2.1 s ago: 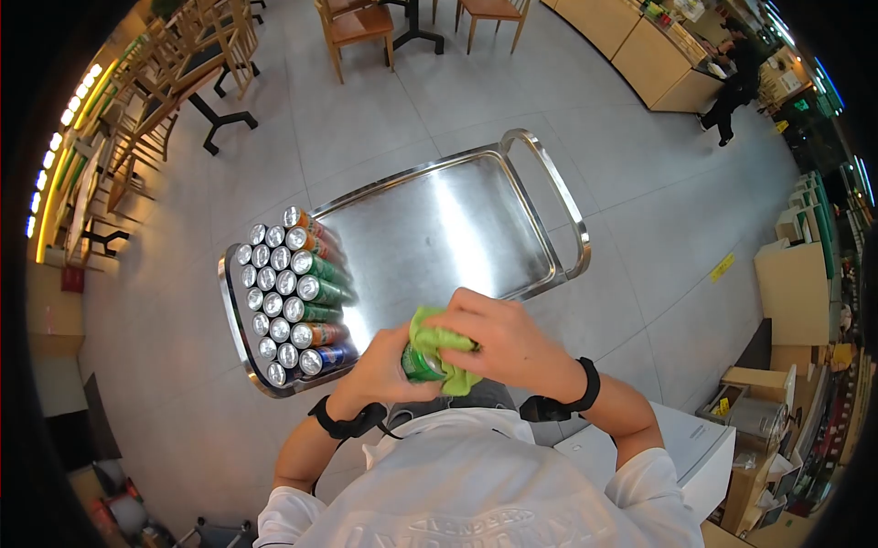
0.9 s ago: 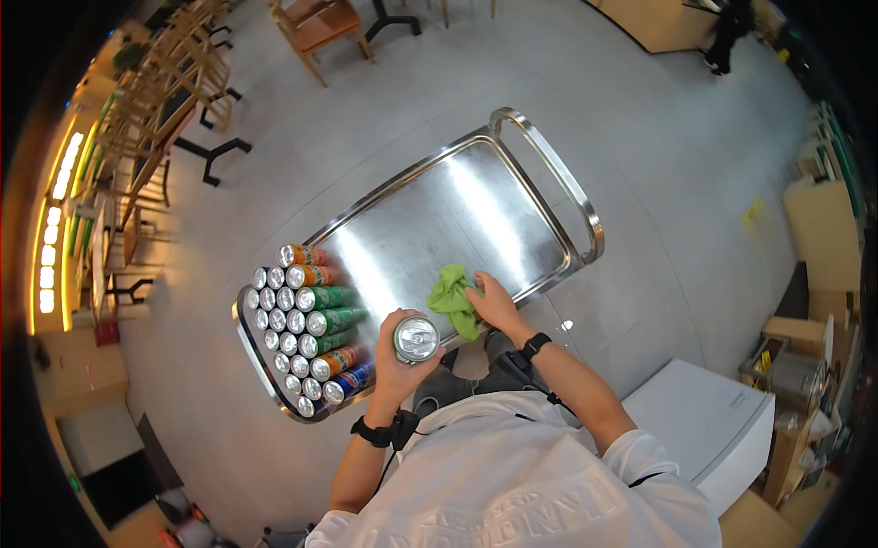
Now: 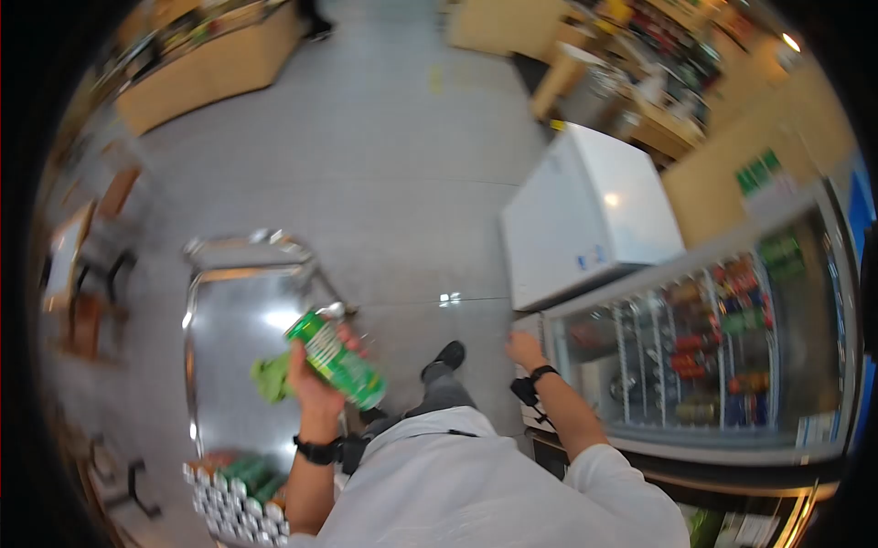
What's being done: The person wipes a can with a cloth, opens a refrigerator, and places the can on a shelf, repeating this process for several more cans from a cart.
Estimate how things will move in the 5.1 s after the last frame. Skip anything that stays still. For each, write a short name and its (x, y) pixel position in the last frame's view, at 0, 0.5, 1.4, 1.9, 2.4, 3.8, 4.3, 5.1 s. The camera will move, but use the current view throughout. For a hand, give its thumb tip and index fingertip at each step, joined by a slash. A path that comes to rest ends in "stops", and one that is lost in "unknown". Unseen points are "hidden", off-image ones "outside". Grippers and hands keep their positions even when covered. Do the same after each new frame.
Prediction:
green soda can: (336, 360) (492, 263) (519, 199) (543, 194) (590, 198) (799, 280) (789, 270) (787, 267)
glass refrigerator door: (693, 349) (766, 281) (764, 310) (708, 479) outside (728, 540) stops
left hand: (292, 341)/(327, 315) (467, 216)/(496, 234) (527, 158)/(534, 188) (560, 164)/(561, 194) (611, 173)/(610, 207) (758, 240)/(756, 217) stops
right hand: (509, 346)/(512, 339) (618, 276)/(621, 274) (627, 267)/(630, 269) (505, 352)/(522, 361) (491, 472)/(481, 496) (795, 276)/(801, 293) (783, 264)/(791, 279) (804, 284)/(813, 288)

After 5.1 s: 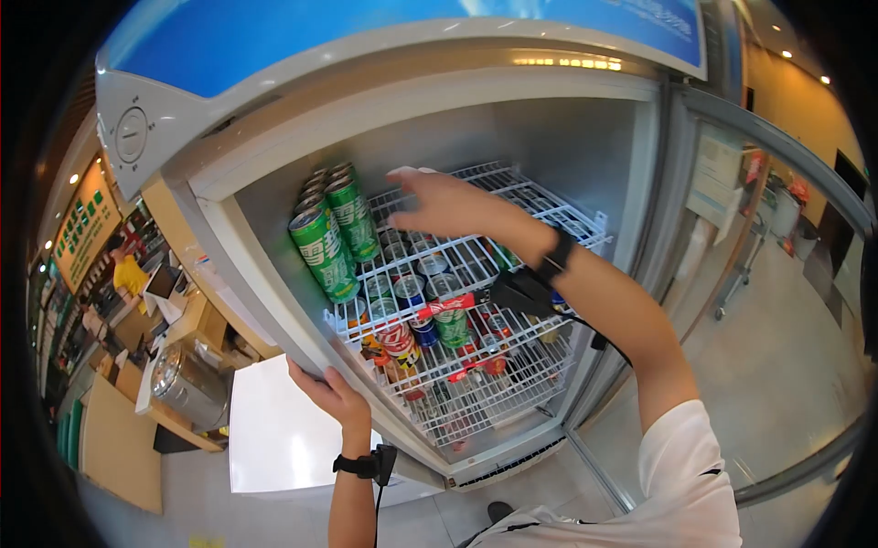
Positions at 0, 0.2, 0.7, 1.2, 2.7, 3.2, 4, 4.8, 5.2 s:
glass refrigerator door: (755, 301) (755, 301) (756, 328) (761, 366) (455, 400) stops
left hand: (325, 369)/(292, 351) (331, 397)/(328, 373) (333, 417)/(339, 388) (326, 418)/(343, 387) outside unknown
right hand: (395, 224)/(396, 182) (685, 377)/(700, 302) unknown

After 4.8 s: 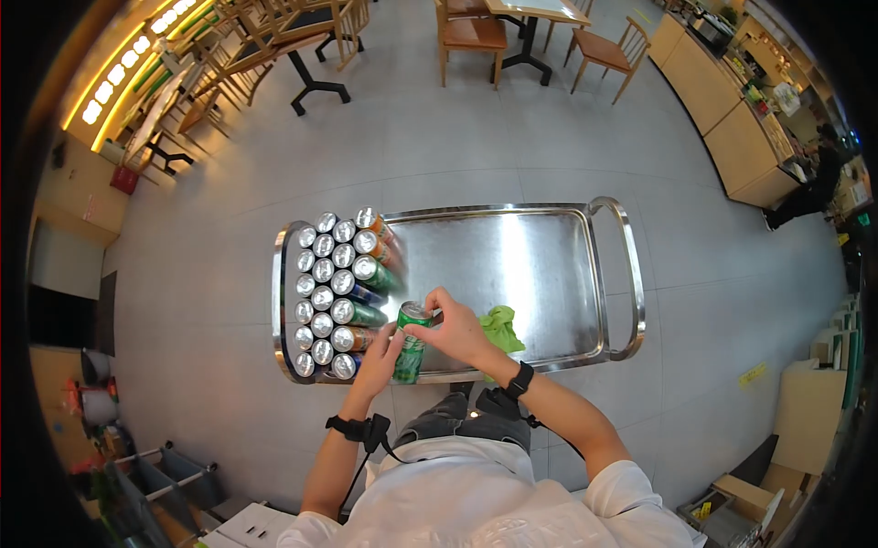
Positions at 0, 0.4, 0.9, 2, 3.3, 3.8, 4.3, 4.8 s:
green soda can: (410, 342) (423, 346) (431, 337) (550, 463) (512, 517) (499, 512) (484, 497) (487, 501)
light green cloth: (499, 330) (488, 333) (502, 312) (569, 501) (472, 545) (461, 546) (450, 537) (477, 531)
left hand: (398, 335)/(394, 321) (402, 323)/(438, 335) (420, 318)/(455, 332) (587, 496)/(593, 511) outside outside outside outside
right hand: (411, 329)/(431, 310) (486, 345)/(490, 317) (512, 323)/(521, 308) outside/(609, 545) outside outside outside outside

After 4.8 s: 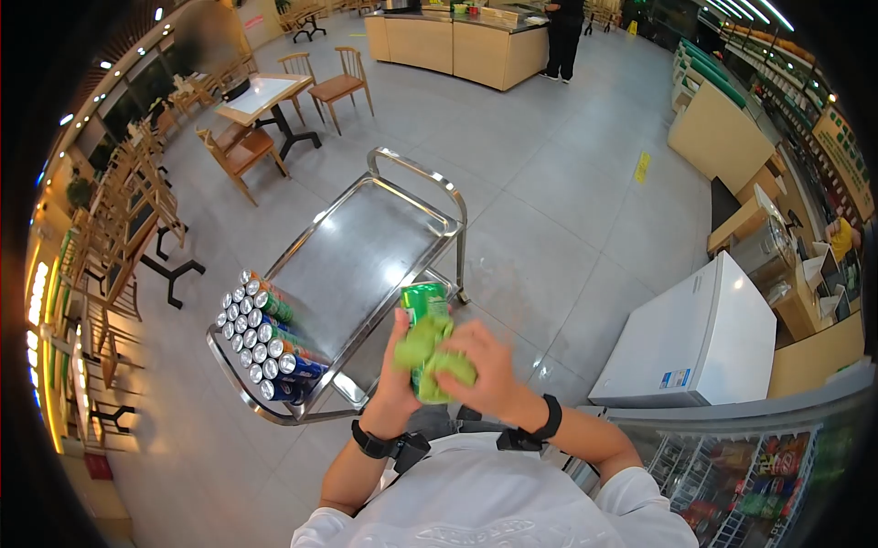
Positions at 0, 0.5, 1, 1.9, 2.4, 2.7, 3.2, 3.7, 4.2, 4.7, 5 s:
green soda can: (429, 340) (447, 345) (455, 347) (458, 346) (456, 334) (459, 341) (464, 343) (430, 318) (412, 310) (396, 271) (377, 268)
light green cloth: (432, 353) (447, 332) (458, 310) (457, 319) (446, 371) (458, 330) (466, 298) (445, 352) (469, 339) (448, 306) (443, 258)
left hand: (393, 311)/(435, 307) (415, 308)/(453, 309) (428, 304)/(467, 308) (428, 303)/(463, 305) (429, 304)/(468, 314) (430, 299)/(469, 303) (442, 300)/(477, 308) (414, 289)/(438, 300) (390, 296)/(406, 284) (396, 266)/(417, 263) (395, 263)/(373, 245)
right hand: (441, 368)/(449, 344) (460, 336)/(475, 315) (466, 316)/(481, 298) (468, 338)/(478, 314) (466, 376)/(469, 354) (468, 334)/(481, 314) (475, 298)/(488, 285) (471, 367)/(475, 346) (469, 326)/(470, 318) (459, 310)/(476, 270) (438, 245)/(418, 242)

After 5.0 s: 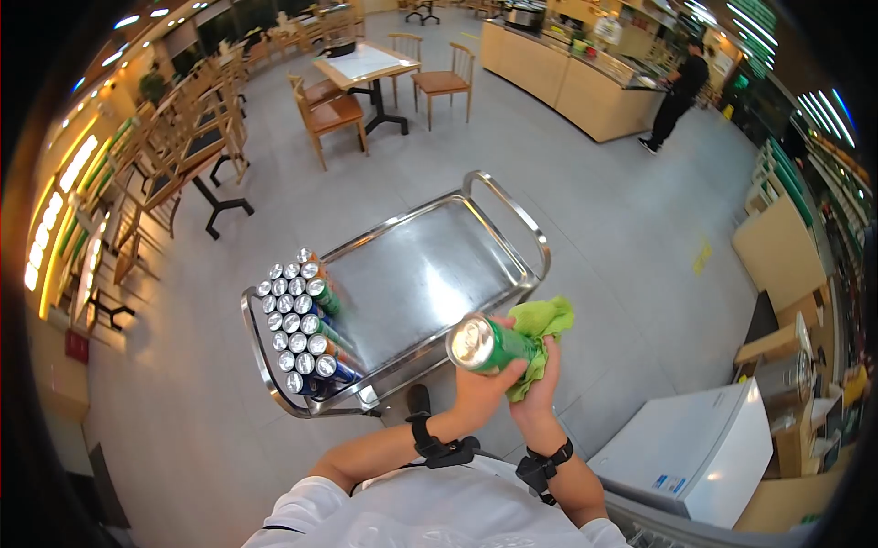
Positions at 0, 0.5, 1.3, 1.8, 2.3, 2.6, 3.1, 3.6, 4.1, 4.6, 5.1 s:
green soda can: (491, 347) (406, 299) (375, 271) (370, 270) (374, 255) (362, 256) (389, 275) (540, 349) (648, 393) (681, 375) (715, 382)
light green cloth: (538, 337) (477, 307) (390, 264) (423, 269) (394, 287) (452, 256) (414, 307) (414, 307) hidden hidden hidden
left hand: (514, 351)/(491, 318) (415, 316)/(403, 270) (384, 284)/(381, 253) (376, 289)/(376, 254) (379, 268)/(368, 239) (378, 270)/(363, 242) (407, 293)/(388, 261) (546, 334)/(547, 337) (661, 375)/(653, 390) (698, 362)/(689, 377) (730, 371)/(722, 395)
right hand: (550, 337)/(527, 321) (421, 311)/(421, 330) (383, 256)/(384, 243) (409, 258)/(407, 239) (389, 267)/(397, 259) (445, 231)/(431, 236) (442, 318)/(455, 306) (628, 480)/(630, 482) (691, 516)/(691, 518) (690, 505)/(690, 512) (587, 447)/(592, 456)

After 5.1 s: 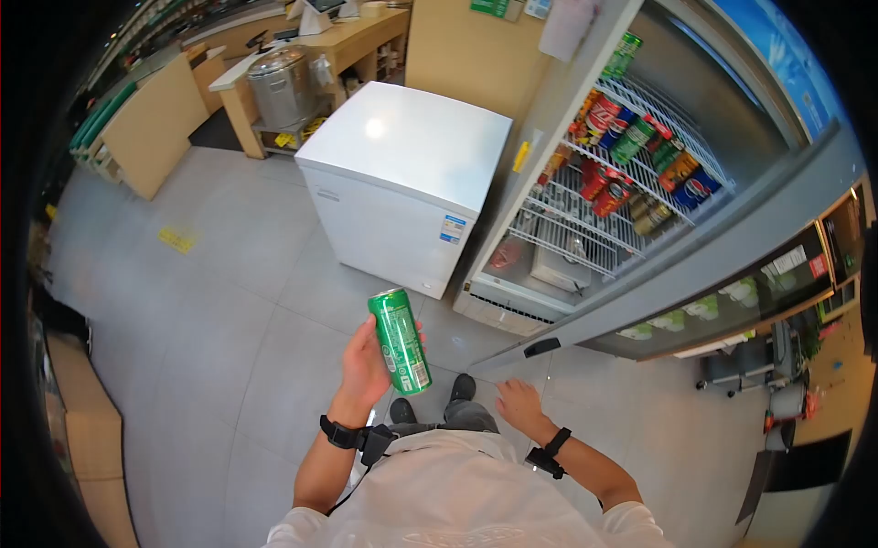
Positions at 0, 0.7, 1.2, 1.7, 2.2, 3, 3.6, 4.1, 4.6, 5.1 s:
green soda can: (399, 341) (422, 325) (543, 211) (674, 84) (635, 60) stops
glass refrigerator door: (713, 267) (731, 331) (766, 302) (766, 302) (766, 302) (766, 302) (766, 302) (760, 348) (746, 290) (671, 133)
left hand: (370, 316)/(405, 309) (445, 317)/(429, 298) (568, 232)/(541, 195) (595, 88)/(574, 63) (589, 89)/(568, 74) (593, 90)/(568, 75) (575, 123)/(559, 102) (564, 107)/(562, 97) (557, 100)/(562, 101) (534, 86)/(555, 108)
right hand: (498, 404)/(501, 390) (515, 390)/(536, 368) (531, 246)/(547, 214) (672, 81)/(667, 88) (630, 62)/(636, 64) (643, 69)/(662, 59) (751, 391)/(767, 406) (732, 470)/(731, 445) (614, 331)/(669, 331) (559, 119)/(607, 111)

